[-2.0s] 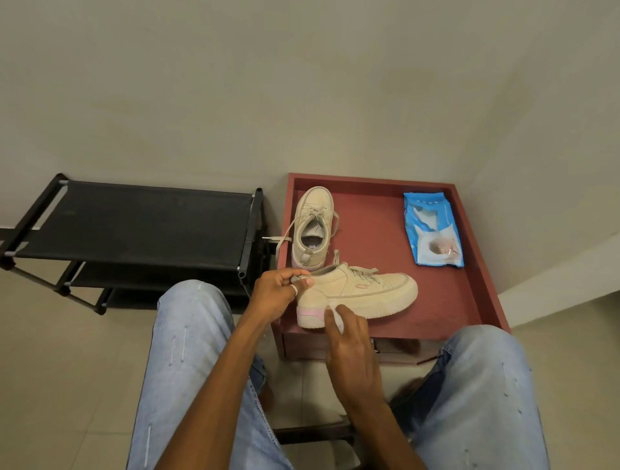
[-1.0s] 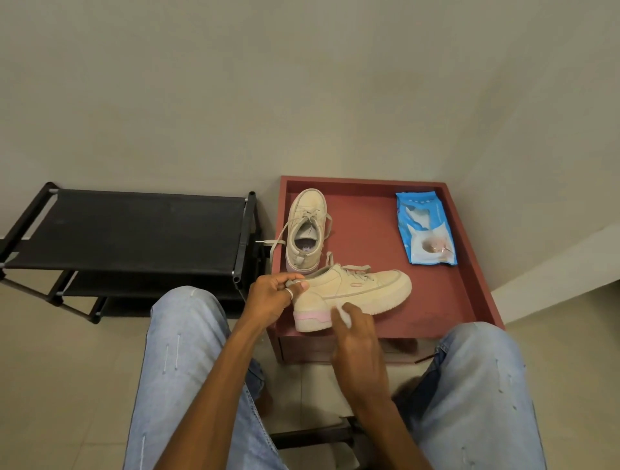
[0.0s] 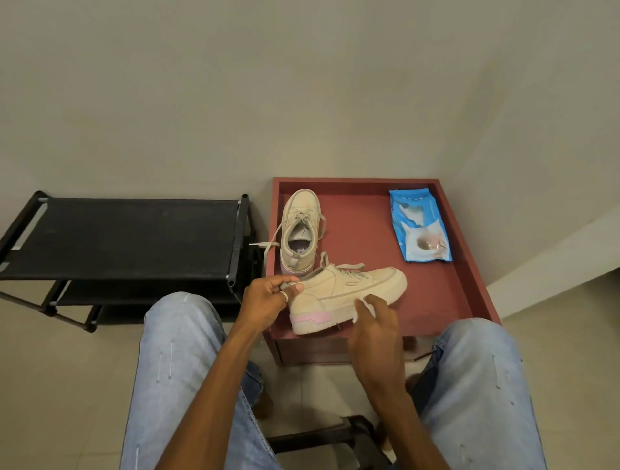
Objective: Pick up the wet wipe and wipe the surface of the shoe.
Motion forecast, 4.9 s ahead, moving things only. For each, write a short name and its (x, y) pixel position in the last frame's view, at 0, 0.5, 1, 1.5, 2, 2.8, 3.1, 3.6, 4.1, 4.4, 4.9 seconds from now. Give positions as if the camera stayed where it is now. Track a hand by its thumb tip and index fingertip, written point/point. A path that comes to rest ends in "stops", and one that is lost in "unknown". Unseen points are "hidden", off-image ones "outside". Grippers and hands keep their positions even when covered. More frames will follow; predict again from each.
white wet wipe: (367, 307) (379, 298) (378, 296) (397, 288) (397, 278) (407, 281) (404, 275) (405, 274) (302, 316) (295, 304) (297, 305)
left hand: (301, 286)/(300, 280) (301, 286)/(301, 280) (300, 287)/(300, 280) (300, 288)/(300, 280) (300, 287)/(300, 280) (301, 287)/(301, 280) (300, 287)/(301, 281) (301, 287)/(301, 281) (302, 286)/(302, 284) (302, 290)/(303, 287) (297, 331)/(304, 284)
right hand: (361, 326)/(359, 306) (374, 315)/(370, 297) (372, 317)/(368, 297) (393, 305)/(386, 287) (407, 293)/(401, 276) (410, 276)/(402, 272) (409, 272)/(399, 270) (408, 272)/(401, 280) (302, 330)/(301, 301) stops

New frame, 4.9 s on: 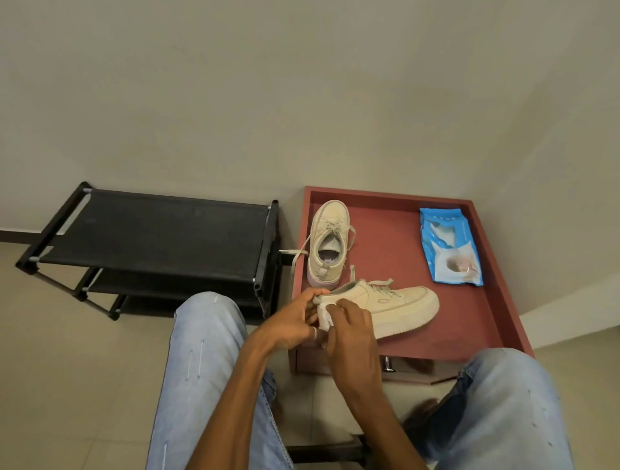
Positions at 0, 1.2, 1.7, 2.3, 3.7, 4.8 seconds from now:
cream sneaker with pink heel: (378, 308) (360, 311) (377, 318) (384, 323) (380, 298) (416, 312)
white wet wipe: (325, 316) (365, 286) (387, 297) (432, 309) (424, 315) hidden
left hand: (323, 342)/(332, 295) (353, 353)/(335, 297) (351, 356)/(343, 294) (349, 357)/(344, 300) (439, 327)/(414, 330) (349, 283)/(353, 298)
right hand: (330, 338)/(328, 312) (383, 307)/(368, 286) (408, 319)/(391, 307) (446, 327)/(437, 313) (417, 337)/(418, 325) (449, 330)/(440, 300)

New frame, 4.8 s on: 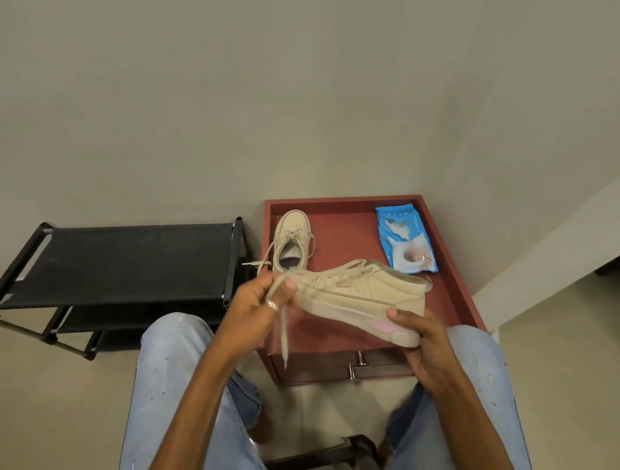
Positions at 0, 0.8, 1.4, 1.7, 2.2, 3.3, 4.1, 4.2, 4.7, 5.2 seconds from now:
cream sneaker with pink heel: (358, 300) (355, 308) (339, 302) (330, 301) (349, 307) (373, 314) (350, 321) (350, 321) (350, 318) (342, 306)
white wet wipe: hidden hidden hidden (397, 298) (298, 316) (314, 308) (286, 311) (289, 319) (296, 320) (303, 321)
left hand: (294, 282)/(300, 295) (268, 265)/(280, 269) (303, 329)/(285, 300) (314, 330)/(283, 300) (312, 340)/(288, 297) (314, 360)/(304, 307) (318, 339)/(302, 299) (317, 339)/(299, 297) (314, 328)/(306, 307) (314, 345)/(298, 305)
right hand: (390, 313)/(382, 287) (419, 330)/(387, 299) (410, 286)/(391, 293) (407, 304)/(399, 290) (292, 331)/(283, 315) (333, 321)/(323, 317) (293, 334)/(280, 319) (297, 367)/(285, 341) (283, 323)/(279, 319) (317, 361)/(302, 326)

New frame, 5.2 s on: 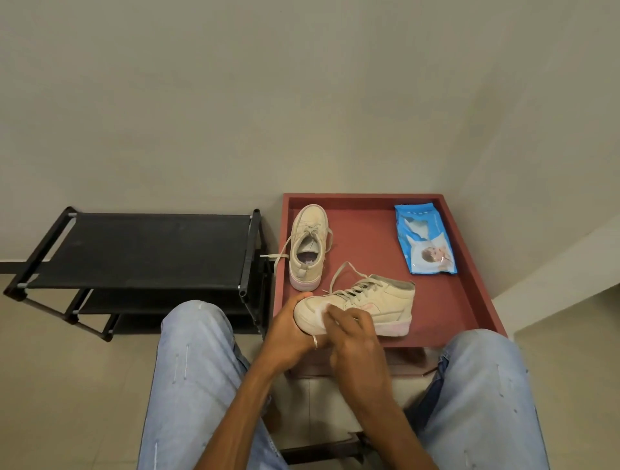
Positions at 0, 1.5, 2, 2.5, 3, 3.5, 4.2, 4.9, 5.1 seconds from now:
cream sneaker with pink heel: (360, 303) (343, 309) (339, 311) (348, 310) (348, 309) (350, 307) (346, 311) (352, 296) (348, 308)
white wet wipe: (322, 316) (342, 300) (344, 300) (362, 299) (363, 308) (378, 300) (361, 299) (343, 302) (392, 297)
right hand: (334, 356)/(320, 320) (357, 333)/(345, 307) (361, 327)/(346, 305) (372, 329)/(360, 302) (376, 328)/(363, 307) (390, 325)/(379, 300) (366, 325)/(355, 298) (357, 334)/(345, 307) (398, 322)/(384, 296)

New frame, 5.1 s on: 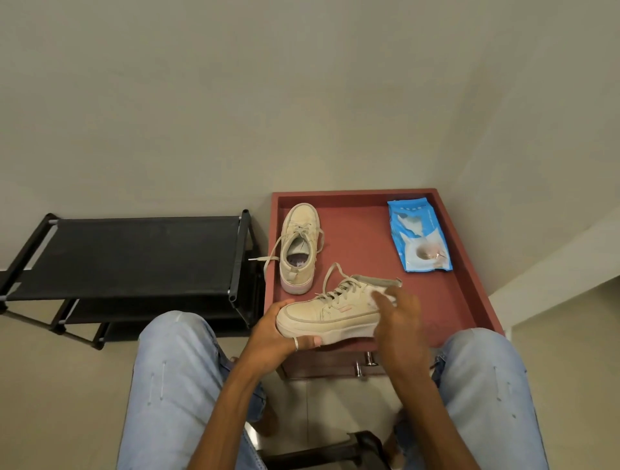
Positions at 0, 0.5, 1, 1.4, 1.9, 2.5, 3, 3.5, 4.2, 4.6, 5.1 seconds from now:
white wet wipe: (385, 298) (382, 301) (389, 295) (387, 294) (387, 294) (354, 305) (378, 295) (401, 294) (403, 304) (360, 315) (281, 322)
left hand: (317, 346)/(298, 308) (319, 346)/(298, 308) (316, 345)/(298, 308) (317, 346)/(299, 308) (317, 344)/(299, 308) (318, 345)/(300, 309) (319, 343)/(300, 308) (319, 344)/(300, 308) (319, 345)/(300, 308) (320, 338)/(298, 308) (300, 338)/(295, 313)
right hand: (391, 325)/(377, 298) (390, 329)/(375, 301) (398, 326)/(385, 296) (396, 328)/(383, 296) (394, 324)/(381, 295) (366, 330)/(351, 305) (388, 315)/(377, 293) (405, 296)/(396, 279) (409, 307)/(402, 291) (366, 332)/(363, 306) (292, 347)/(279, 333)

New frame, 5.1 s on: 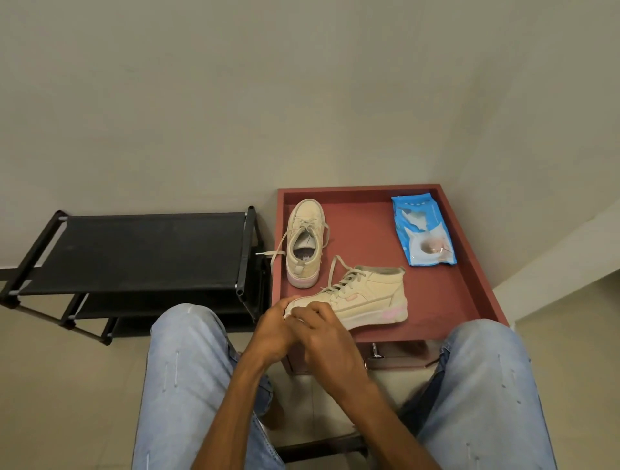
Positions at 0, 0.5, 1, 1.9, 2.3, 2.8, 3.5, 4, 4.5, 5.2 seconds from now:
white wet wipe: (290, 313) (309, 316) (352, 304) (362, 306) (353, 300) (377, 290) (402, 284) (307, 296) (289, 304) (324, 312)
left hand: (308, 330)/(302, 306) (322, 335)/(306, 305) (326, 334)/(310, 304) (326, 324)/(308, 303) (327, 325)/(308, 303) (327, 326)/(310, 302) (320, 331)/(306, 300) (307, 331)/(297, 300) (302, 318)/(303, 301) (318, 329)/(308, 297)
right hand: (301, 336)/(288, 323) (321, 332)/(305, 322) (364, 330)/(350, 306) (373, 318)/(359, 306) (363, 309)/(354, 297) (385, 305)/(375, 286) (411, 289)/(404, 276) (313, 325)/(305, 294) (295, 337)/(286, 319) (331, 336)/(315, 319)

